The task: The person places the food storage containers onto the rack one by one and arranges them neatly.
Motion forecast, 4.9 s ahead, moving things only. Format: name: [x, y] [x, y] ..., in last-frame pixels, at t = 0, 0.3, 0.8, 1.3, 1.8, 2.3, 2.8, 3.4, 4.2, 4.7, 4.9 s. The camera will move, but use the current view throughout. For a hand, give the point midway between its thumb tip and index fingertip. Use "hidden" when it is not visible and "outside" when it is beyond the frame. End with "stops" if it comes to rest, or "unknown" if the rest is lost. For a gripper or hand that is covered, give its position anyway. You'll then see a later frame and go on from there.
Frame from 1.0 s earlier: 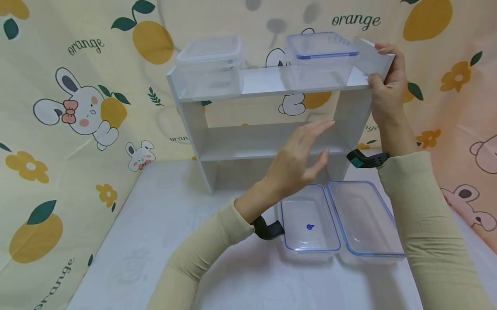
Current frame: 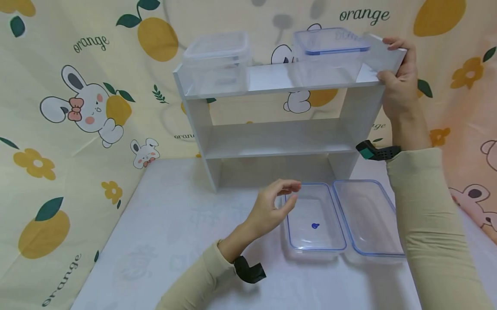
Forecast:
clear container with blue rim and blue valve: [315, 220] [315, 220] [315, 220] [315, 220] [315, 220] [314, 218] [313, 219] [314, 217] [311, 205] [313, 202] [313, 200]
left hand: [303, 192] [299, 197] [291, 200] [286, 203] [291, 210] [293, 216] [296, 218] [296, 216] [291, 205] [291, 200] [291, 198]

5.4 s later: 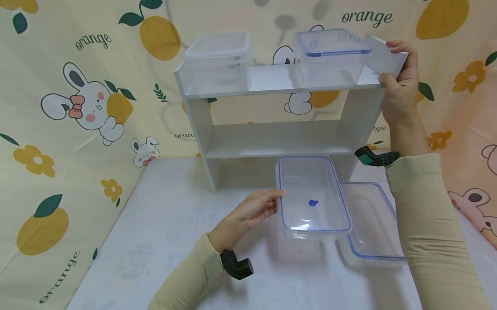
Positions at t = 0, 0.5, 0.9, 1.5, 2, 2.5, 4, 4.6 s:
clear container with blue rim and blue valve: [312, 197] [313, 191] [313, 185] [314, 176] [314, 167] [314, 158] [307, 148] [305, 143]
left hand: [290, 195] [289, 188] [287, 182] [287, 174] [287, 164] [286, 157] [283, 146] [282, 141]

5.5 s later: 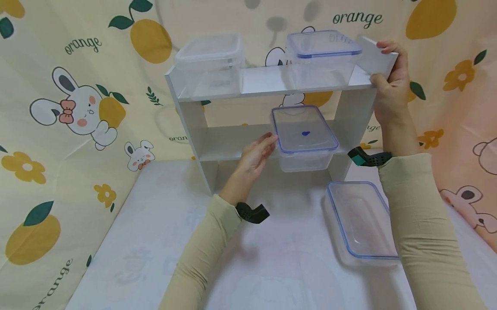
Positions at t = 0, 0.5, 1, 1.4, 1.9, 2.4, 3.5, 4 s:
clear container with blue rim and blue valve: [304, 135] [309, 134] [312, 131] [315, 128] stops
left hand: [279, 136] [288, 137] [296, 137] [300, 134] [300, 138] [297, 150] [311, 188] [324, 206]

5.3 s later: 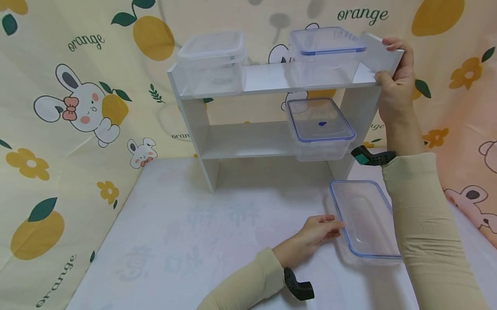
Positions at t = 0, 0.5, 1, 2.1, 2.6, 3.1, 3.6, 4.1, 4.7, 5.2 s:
plain clear container with blue rim: [366, 220] [363, 221] [355, 221] [328, 221] [306, 218] [300, 218] [298, 219] [295, 220] [283, 210] [281, 205]
left hand: [346, 222] [341, 224] [332, 225] [305, 222] [287, 221] [283, 220] [282, 219] [279, 218] [265, 209] [262, 204]

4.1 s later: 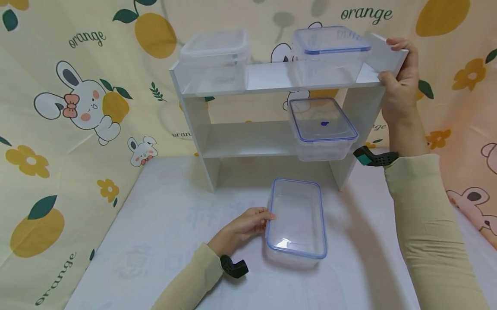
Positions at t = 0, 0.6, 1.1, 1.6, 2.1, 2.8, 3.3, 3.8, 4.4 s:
plain clear container with blue rim: [296, 220] [284, 210] [282, 205] [274, 200] [269, 197] [264, 194] [259, 191] [257, 185] [255, 176]
left hand: [279, 218] [265, 209] [263, 204] [254, 202] [249, 199] [242, 198] [236, 194] [234, 188] [231, 180]

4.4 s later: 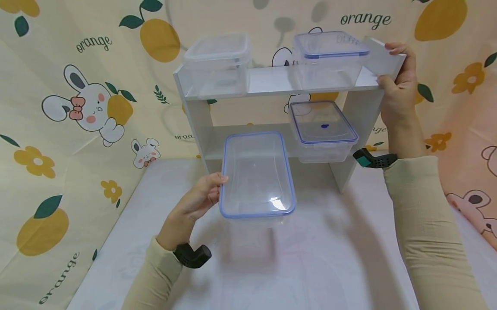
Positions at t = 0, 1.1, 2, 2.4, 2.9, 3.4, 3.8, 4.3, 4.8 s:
plain clear container with blue rim: [256, 177] [255, 164] [255, 158] [256, 158] [256, 155] [254, 150] [253, 146] [252, 141] [252, 139]
left hand: [233, 181] [232, 167] [233, 161] [234, 158] [233, 155] [232, 149] [231, 146] [230, 142] [228, 143]

